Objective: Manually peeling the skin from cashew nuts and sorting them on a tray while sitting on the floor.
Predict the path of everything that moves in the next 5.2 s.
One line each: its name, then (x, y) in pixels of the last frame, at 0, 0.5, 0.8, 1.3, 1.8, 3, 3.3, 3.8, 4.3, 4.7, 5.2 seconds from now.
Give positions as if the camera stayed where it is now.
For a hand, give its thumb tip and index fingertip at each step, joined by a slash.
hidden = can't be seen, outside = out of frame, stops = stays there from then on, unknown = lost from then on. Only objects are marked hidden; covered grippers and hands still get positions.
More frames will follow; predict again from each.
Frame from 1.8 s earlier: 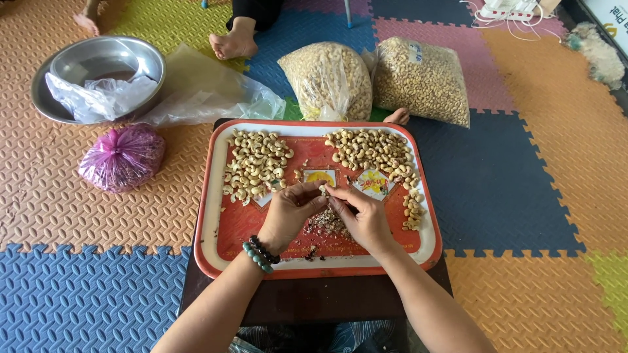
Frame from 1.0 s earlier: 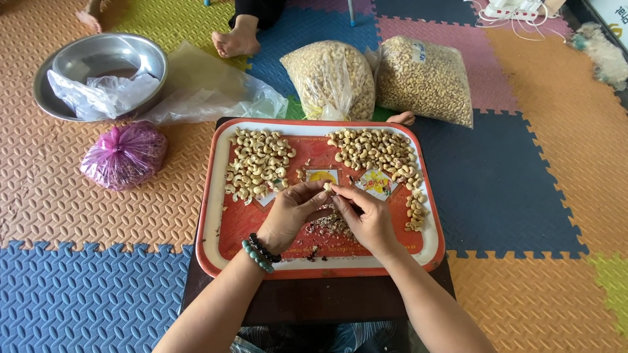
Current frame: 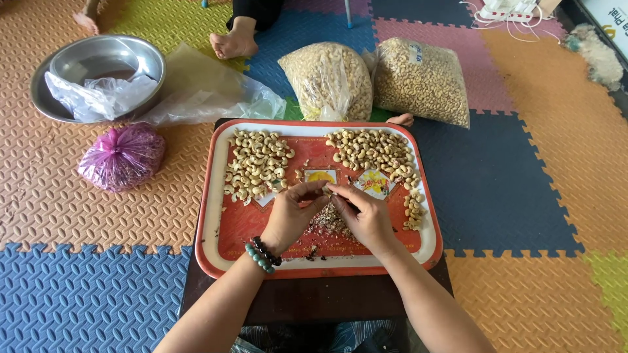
small dark peeling knife: (349, 204) (353, 200) (350, 203) hidden hidden (418, 176) (403, 174) (352, 191) (362, 193) (363, 193) (358, 199)
cashew nut: hidden hidden hidden hidden hidden hidden (394, 176) (335, 192) (335, 193) (336, 193) (323, 188)
left hand: (328, 199)/(324, 185) (319, 191)/(325, 184) (318, 193)/(325, 187) (321, 192)/(326, 186) (322, 193)/(326, 188) (299, 192)/(315, 173) (301, 191)/(317, 176) (329, 196)/(330, 187) (329, 197)/(330, 193) (329, 195)/(329, 194) (316, 186)/(321, 184)
right hand: (335, 198)/(329, 186) (339, 192)/(333, 183) (335, 194)/(329, 183) (336, 198)/(328, 188) (337, 196)/(329, 188) (405, 186)/(409, 158) (395, 185)/(394, 155) (330, 198)/(332, 163) (334, 198)/(347, 159) (337, 200)/(348, 167) (342, 192)/(333, 171)

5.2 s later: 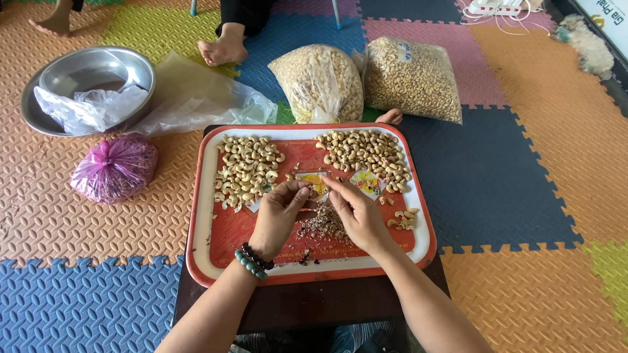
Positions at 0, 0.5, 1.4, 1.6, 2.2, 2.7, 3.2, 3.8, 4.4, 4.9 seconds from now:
left hand: (304, 189)/(310, 186) (312, 196)/(312, 189) (314, 196)/(313, 191) (316, 197)/(314, 192) (318, 198)/(314, 192) (315, 192)/(316, 184) (316, 196)/(315, 188) stops
right hand: (329, 194)/(320, 173) (323, 199)/(317, 184) (323, 198)/(318, 186) (321, 198)/(315, 187) (324, 197)/(320, 188) (324, 197)/(319, 183) (321, 200)/(316, 184) (322, 199)/(317, 189) stops

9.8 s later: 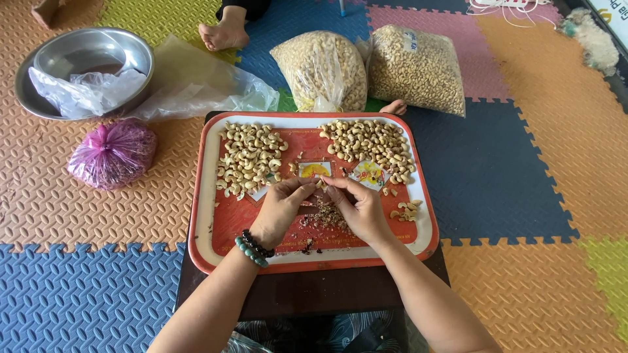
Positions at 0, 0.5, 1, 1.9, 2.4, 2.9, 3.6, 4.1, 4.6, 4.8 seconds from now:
small dark peeling knife: (346, 195) (370, 175) (395, 182) (389, 169) (378, 173) (377, 174) (352, 179) (346, 190) stops
left hand: (313, 185)/(319, 182) (283, 166)/(245, 148) (273, 153)/(267, 129) (291, 162)/(292, 160) (292, 175)/(292, 172) (277, 175)/(275, 172) (324, 181)/(327, 168) (320, 182)/(319, 174) (320, 187)/(316, 183) (321, 188)/(316, 183)
right hand: (329, 186)/(321, 176) (358, 166)/(363, 140) (389, 194)/(385, 172) (375, 177)/(373, 139) (365, 179)/(364, 144) (365, 179)/(365, 143) (336, 177)/(344, 142) (333, 186)/(327, 169) (329, 189)/(327, 171) (328, 189)/(325, 176)

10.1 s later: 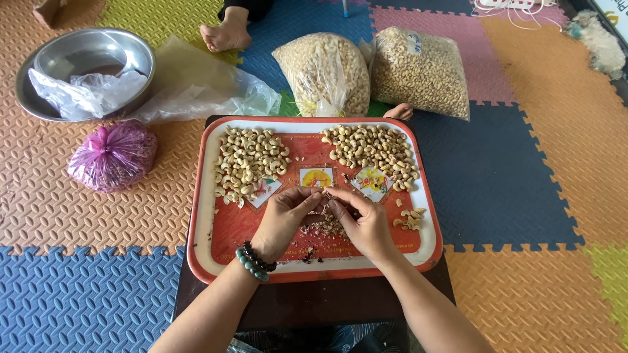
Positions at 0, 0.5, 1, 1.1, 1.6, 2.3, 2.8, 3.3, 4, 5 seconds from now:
small dark peeling knife: (347, 207) (352, 201) (346, 206) (345, 204) (351, 201) (348, 204) (349, 203) (351, 204) (402, 185) (356, 189)
left hand: (318, 195)/(321, 195) (317, 194)/(322, 196) (322, 195)/(321, 195) (324, 194)/(322, 196) (323, 195)/(322, 196) (324, 192)/(322, 194) (318, 191)/(322, 191) (315, 194)/(320, 193) (322, 202)/(325, 195) (311, 193)/(317, 183)
right hand: (330, 199)/(325, 187) (338, 195)/(332, 185) (329, 199)/(324, 188) (330, 200)/(324, 188) (336, 195)/(329, 184) (335, 197)/(327, 186) (334, 195)/(328, 185) (334, 197)/(327, 188) (393, 200)/(401, 184) (352, 196)/(350, 164)

